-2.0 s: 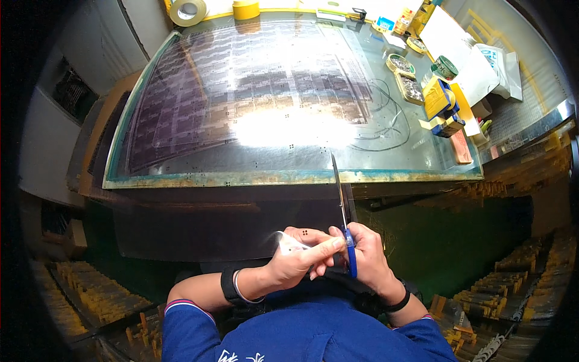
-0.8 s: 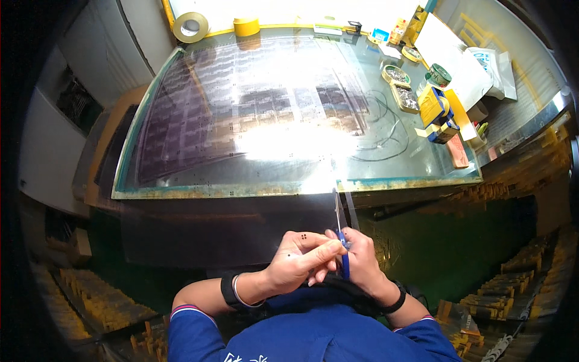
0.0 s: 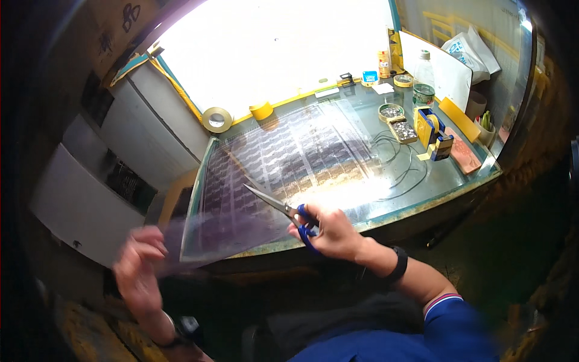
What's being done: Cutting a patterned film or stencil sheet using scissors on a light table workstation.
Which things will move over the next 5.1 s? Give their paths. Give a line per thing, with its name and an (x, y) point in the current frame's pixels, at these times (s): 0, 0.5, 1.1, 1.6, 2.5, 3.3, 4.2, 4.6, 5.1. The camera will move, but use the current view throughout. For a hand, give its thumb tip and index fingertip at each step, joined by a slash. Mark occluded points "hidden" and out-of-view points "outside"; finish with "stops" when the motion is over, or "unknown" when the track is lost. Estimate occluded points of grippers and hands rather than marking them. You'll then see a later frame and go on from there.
blue-handled scissors: (289, 212) (354, 242) (388, 252) (381, 269) (376, 275) (370, 271) (370, 263) (372, 260) (371, 258)
translucent dark film sheet: (231, 233) (274, 224) (279, 246) (279, 245) (279, 248) (278, 254) (283, 262) (286, 264) (288, 265)
left hand: (135, 258)/(160, 258) (236, 135)/(249, 134) (355, 261)/(364, 261) (353, 246)/(360, 240) (355, 248)/(361, 245) (357, 265)/(363, 260) (365, 280)/(369, 276) (368, 285)/(372, 280) (369, 290)/(374, 282)
right hand: (295, 230)/(298, 218) (333, 266)/(341, 264) (385, 269)/(379, 276) (399, 268)/(377, 304) (369, 287)/(375, 301) (363, 284)/(370, 294) (363, 273)/(367, 288) (364, 269)/(368, 286) (364, 264)/(367, 284)

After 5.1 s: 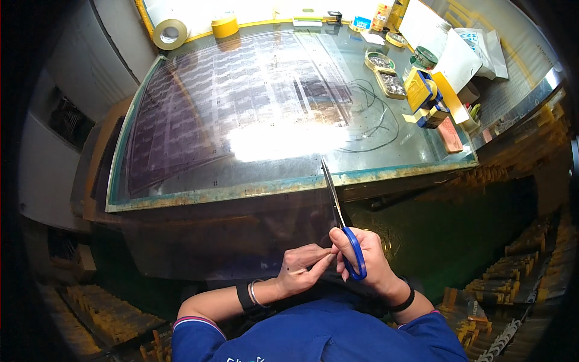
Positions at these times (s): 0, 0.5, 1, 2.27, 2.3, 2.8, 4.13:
blue-handled scissors: (342, 223) (350, 232) (345, 248) (341, 248) (341, 248) (339, 245) (338, 226)
translucent dark film sheet: (231, 219) (214, 199) (210, 199) (217, 202) (216, 202) (219, 205) (225, 216)
left hand: (330, 257)/(336, 249) (309, 226)/(316, 224) (293, 210)/(300, 217) (310, 212)/(313, 216) (310, 212)/(313, 216) (313, 217)/(318, 221) (328, 241)/(332, 245)
right hand: (334, 231)/(333, 254) (339, 247)/(346, 260) (341, 266)/(350, 273) (332, 264)/(348, 271) (331, 262)/(348, 270) (328, 255)/(348, 262) (328, 240)/(343, 247)

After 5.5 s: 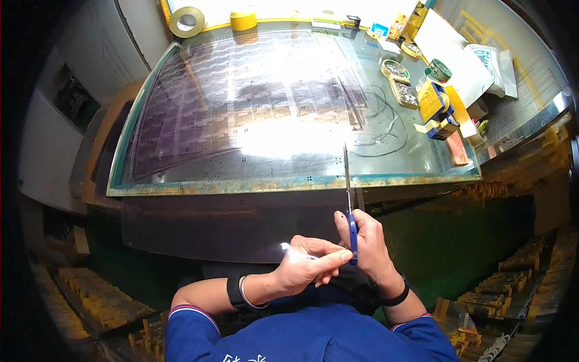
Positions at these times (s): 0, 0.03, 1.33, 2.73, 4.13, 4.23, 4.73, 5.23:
blue-handled scissors: (350, 209) (351, 209) (365, 126) (373, 187) (352, 240) stops
translucent dark film sheet: (237, 212) (237, 211) (246, 150) (250, 170) (233, 183) (233, 182) (235, 189) (232, 195)
left hand: (345, 254)/(348, 257) (346, 254)/(348, 258) (138, 209)/(143, 205) (218, 220)/(220, 209) (331, 203)/(337, 199) (332, 204)/(338, 199) (333, 205)/(338, 202) (330, 215)/(335, 211)
right hand: (337, 216)/(348, 233) (337, 216)/(349, 233) (374, 150)/(382, 129) (349, 205)/(354, 208) (366, 250)/(345, 280) (357, 253)/(341, 277) (343, 258)/(342, 276) (339, 256)/(343, 271)

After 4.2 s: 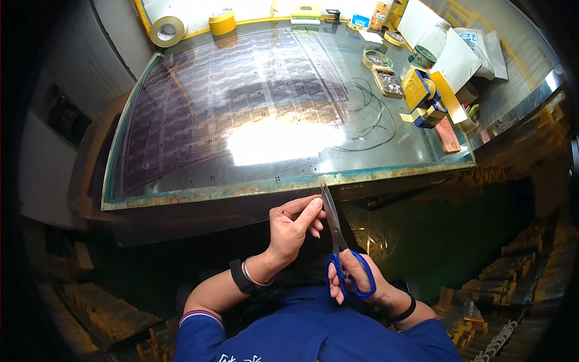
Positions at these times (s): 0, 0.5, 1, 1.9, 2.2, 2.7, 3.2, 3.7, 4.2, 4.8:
blue-handled scissors: (338, 239) (339, 243) (337, 240) (335, 234) (334, 231) (337, 226) (338, 222) (339, 220) (344, 224) (339, 246)
translucent dark film sheet: (217, 188) (219, 195) (217, 201) (220, 212) (221, 215) (223, 218) (225, 220) (224, 220) (214, 207) (203, 197)
left hand: (317, 203)/(323, 198) (318, 204)/(324, 200) (315, 214)/(321, 209) (320, 238)/(325, 231) (322, 244)/(326, 238) (323, 252)/(330, 245) (326, 253)/(333, 246) (325, 257)/(332, 249) (315, 241)/(321, 237) (284, 209)/(292, 216)
right hand: (346, 251)/(331, 276) (332, 257)/(333, 274) (327, 255)/(334, 270) (325, 251)/(328, 263) (326, 245)/(325, 259) (328, 241)/(325, 257) (331, 234)/(329, 255) (333, 229)/(331, 253) (334, 238)/(340, 256) (339, 264)/(347, 271)

